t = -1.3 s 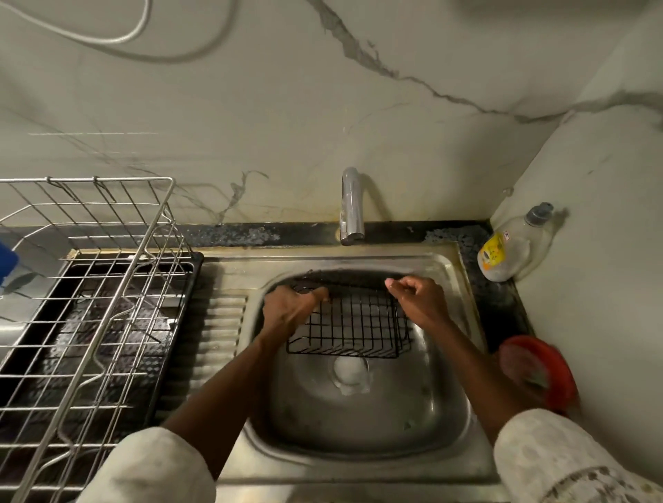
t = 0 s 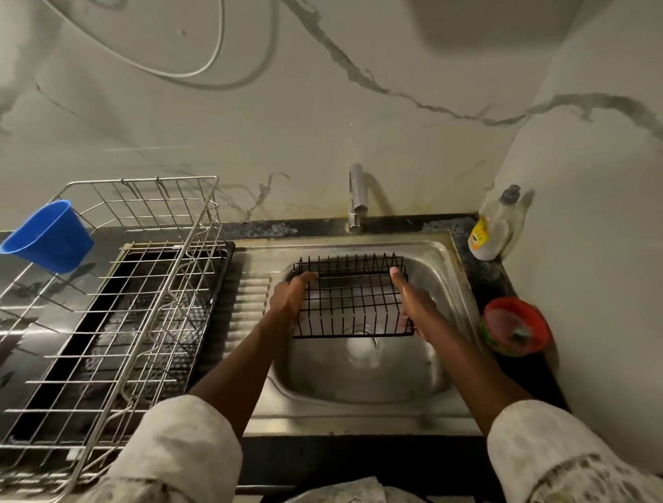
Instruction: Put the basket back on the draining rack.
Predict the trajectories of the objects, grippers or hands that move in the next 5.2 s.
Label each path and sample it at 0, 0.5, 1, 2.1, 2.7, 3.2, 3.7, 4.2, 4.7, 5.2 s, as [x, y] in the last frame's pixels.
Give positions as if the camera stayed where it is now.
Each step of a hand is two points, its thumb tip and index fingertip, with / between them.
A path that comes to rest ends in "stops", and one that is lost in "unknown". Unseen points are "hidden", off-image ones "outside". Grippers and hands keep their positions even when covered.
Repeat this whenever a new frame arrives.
black wire basket: [350, 298] [356, 315] [360, 286] [358, 287] [342, 310] [344, 320] [328, 299] [286, 267] [120, 253] [50, 278]
left hand: [314, 273]/[310, 283] [314, 290]/[306, 312] [316, 279]/[306, 275] [309, 279]/[298, 266] [297, 290]/[292, 291] [305, 287]/[294, 309] [285, 276]/[267, 287] [225, 252]/[217, 265] [13, 264]/[25, 288] outside
right hand: [396, 266]/[400, 294] [393, 277]/[408, 310] [407, 280]/[415, 282] [413, 278]/[425, 274] [393, 293]/[398, 313] [392, 294]/[406, 317] [380, 267]/[383, 289] [330, 204]/[356, 224] [147, 163]/[188, 186] [59, 203]/[79, 215]

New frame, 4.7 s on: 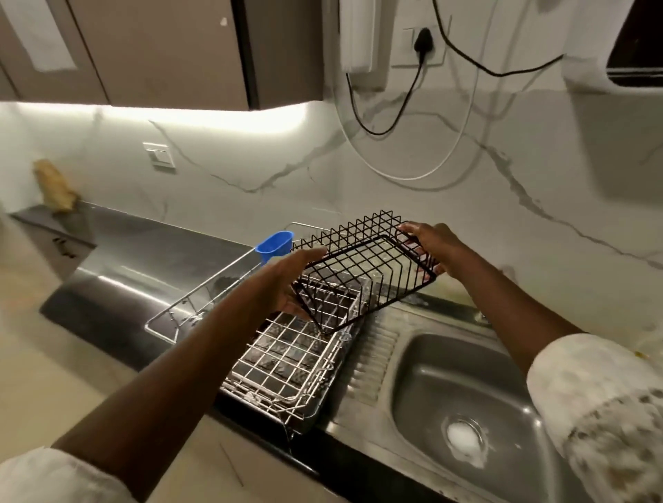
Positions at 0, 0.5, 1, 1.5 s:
black wire basket: [362, 270] [297, 273] [296, 307] [297, 313]
left hand: [330, 257]/[304, 272] [273, 267]/[250, 281] [274, 304]/[258, 317] [274, 311]/[262, 321]
right hand: [398, 226]/[405, 244] [315, 233]/[318, 243] [310, 274]/[318, 280] [311, 275]/[319, 280]

